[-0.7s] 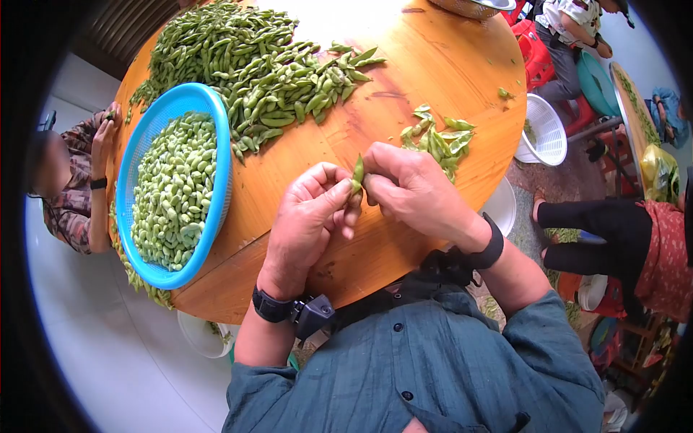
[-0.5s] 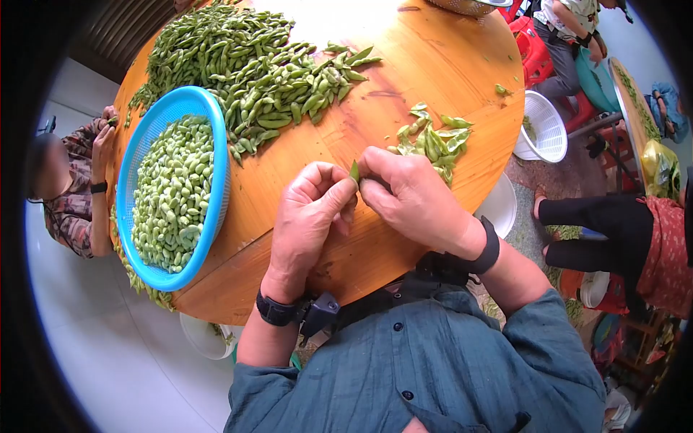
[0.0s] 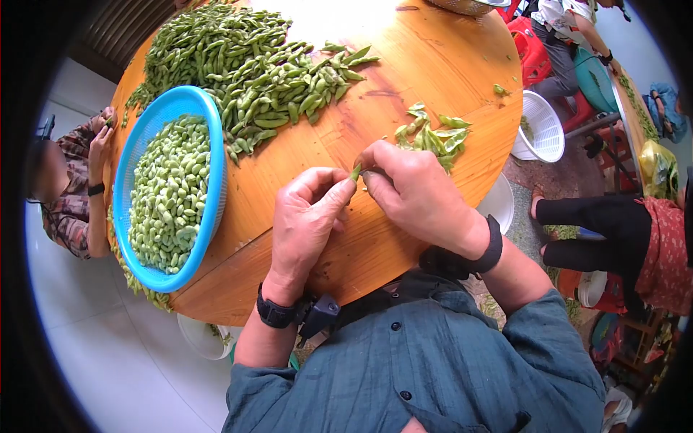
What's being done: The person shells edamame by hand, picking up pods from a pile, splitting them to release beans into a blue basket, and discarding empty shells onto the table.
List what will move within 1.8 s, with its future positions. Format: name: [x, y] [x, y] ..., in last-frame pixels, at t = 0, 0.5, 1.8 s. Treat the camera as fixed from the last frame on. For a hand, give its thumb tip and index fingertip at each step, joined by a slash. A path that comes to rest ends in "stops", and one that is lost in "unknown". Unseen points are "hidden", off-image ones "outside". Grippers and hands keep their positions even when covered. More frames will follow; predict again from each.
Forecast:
green edamame pod: [356, 173] [355, 174] [338, 204]
left hand: [350, 182]/[351, 181] [349, 184]/[346, 185] [298, 161]/[320, 166]
right hand: [373, 172]/[370, 168] [368, 172]/[360, 168] [357, 187]/[351, 185]

